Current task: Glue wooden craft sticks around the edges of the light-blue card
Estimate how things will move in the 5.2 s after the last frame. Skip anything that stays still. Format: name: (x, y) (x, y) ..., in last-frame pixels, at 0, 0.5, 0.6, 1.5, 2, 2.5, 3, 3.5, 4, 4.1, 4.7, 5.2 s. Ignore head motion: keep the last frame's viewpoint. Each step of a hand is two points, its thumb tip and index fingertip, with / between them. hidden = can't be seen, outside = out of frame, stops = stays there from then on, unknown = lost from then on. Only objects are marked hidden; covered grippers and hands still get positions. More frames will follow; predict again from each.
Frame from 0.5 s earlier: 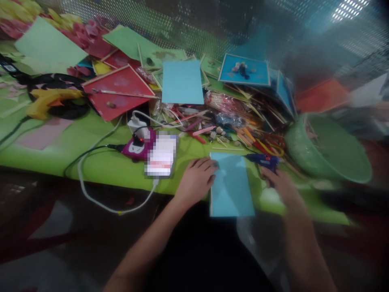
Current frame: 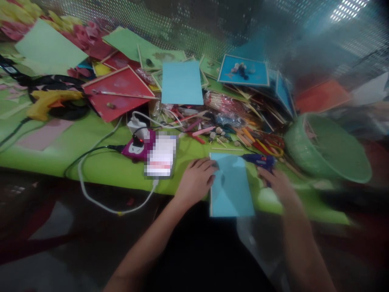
dark blue glue gun: (263, 161) (265, 162) (267, 161) (280, 164) (315, 184) (299, 185) stops
right hand: (257, 167)/(261, 178) (259, 168)/(263, 178) (261, 167)/(263, 177) (275, 168)/(269, 173) (312, 179)/(302, 187) (309, 176)/(306, 177) (233, 148)/(231, 151) (235, 150)/(235, 154) unknown

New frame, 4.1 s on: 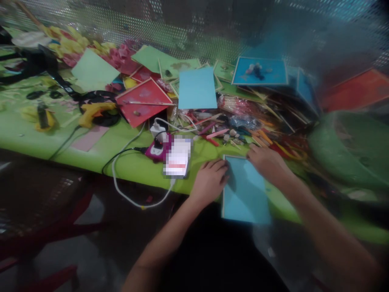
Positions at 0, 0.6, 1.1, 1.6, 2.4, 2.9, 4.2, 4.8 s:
left hand: (227, 176)/(230, 169) (227, 175)/(231, 169) (227, 175)/(232, 165) (231, 172)/(234, 161) (230, 170)/(232, 159) (223, 162)/(225, 155) (226, 164)/(227, 155) (226, 165)/(226, 155)
right hand: (252, 155)/(250, 160) (252, 155)/(252, 158) (263, 168)/(257, 163) (260, 168)/(253, 161) (259, 166)/(253, 159) (257, 166)/(251, 156) (254, 162)/(249, 151) (262, 167)/(256, 159)

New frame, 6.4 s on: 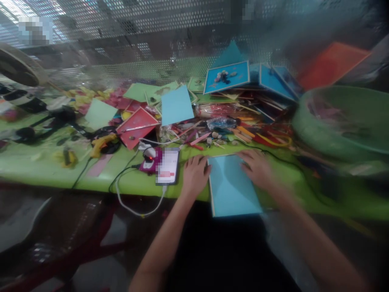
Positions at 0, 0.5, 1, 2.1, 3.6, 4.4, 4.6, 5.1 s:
short wooden craft stick: (224, 156) (224, 156) (227, 155) (205, 173) hidden hidden hidden hidden
long wooden craft stick: hidden hidden hidden hidden (179, 128) (238, 138) (241, 141) (243, 152)
left hand: (209, 166)/(209, 157) (209, 166)/(209, 157) (215, 171)/(217, 159) (206, 176)/(209, 165) (209, 168)/(207, 156) (219, 160)/(224, 166) (221, 163)/(225, 172) (227, 165)/(230, 174)
right hand: (242, 162)/(237, 154) (240, 163)/(235, 154) (286, 216)/(278, 214) (264, 170)/(251, 161) (189, 141)/(185, 130) (238, 128)/(238, 130) (245, 129)/(244, 135) (242, 148)/(239, 155)

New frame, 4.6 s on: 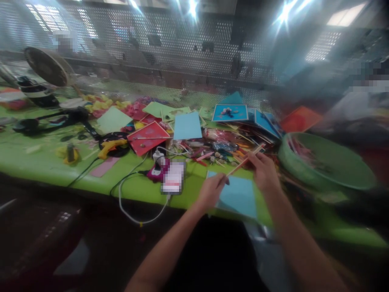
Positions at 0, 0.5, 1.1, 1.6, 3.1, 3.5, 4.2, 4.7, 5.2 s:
long wooden craft stick: (244, 161) (243, 170) (246, 158) (212, 148) (251, 167) (227, 175) (224, 178) (229, 179) (227, 180)
left hand: (226, 177)/(227, 186) (231, 179)/(232, 188) (168, 239)/(173, 246) (174, 251)/(185, 233) (225, 178)/(227, 179) (207, 175)/(208, 174) stops
right hand: (249, 151)/(246, 157) (246, 165)/(242, 171) (268, 151)/(267, 152) (224, 147)/(226, 143) (238, 170)/(238, 168) (235, 172)/(232, 172) (228, 176)/(225, 177) (254, 171)/(250, 169) (250, 180)/(247, 182)

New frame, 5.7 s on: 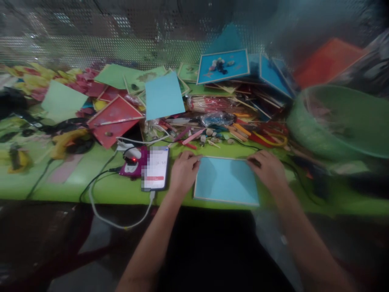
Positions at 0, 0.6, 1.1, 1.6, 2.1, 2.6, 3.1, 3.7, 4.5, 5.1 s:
dark blue glue gun: (314, 171) (315, 170) (315, 170) (284, 168) (243, 164) (218, 161) stops
long wooden craft stick: (225, 157) (225, 148) stops
left hand: (197, 161)/(202, 156) (198, 164)/(203, 156) (201, 167)/(206, 160) (200, 168)/(203, 162) (203, 182)/(206, 172) stops
right hand: (248, 159)/(247, 160) (296, 162)/(296, 158) (316, 175)/(333, 175) unknown

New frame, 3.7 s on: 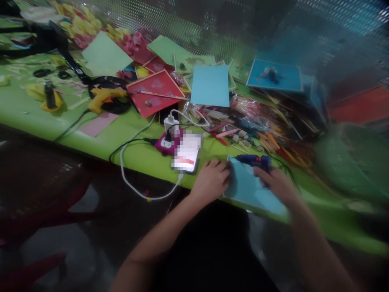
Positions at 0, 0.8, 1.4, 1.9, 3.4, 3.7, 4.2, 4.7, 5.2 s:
dark blue glue gun: (257, 162) (261, 163) (258, 162) (267, 164) (271, 166) (277, 168) (276, 168) (279, 169) (282, 170)
right hand: (251, 166)/(256, 177) (255, 167)/(265, 182) (253, 166)/(260, 177) (262, 168)/(258, 174) (264, 169)/(271, 184) (270, 171)/(278, 187) (270, 171)/(277, 188) (272, 173)/(277, 186) (276, 175)/(281, 189)

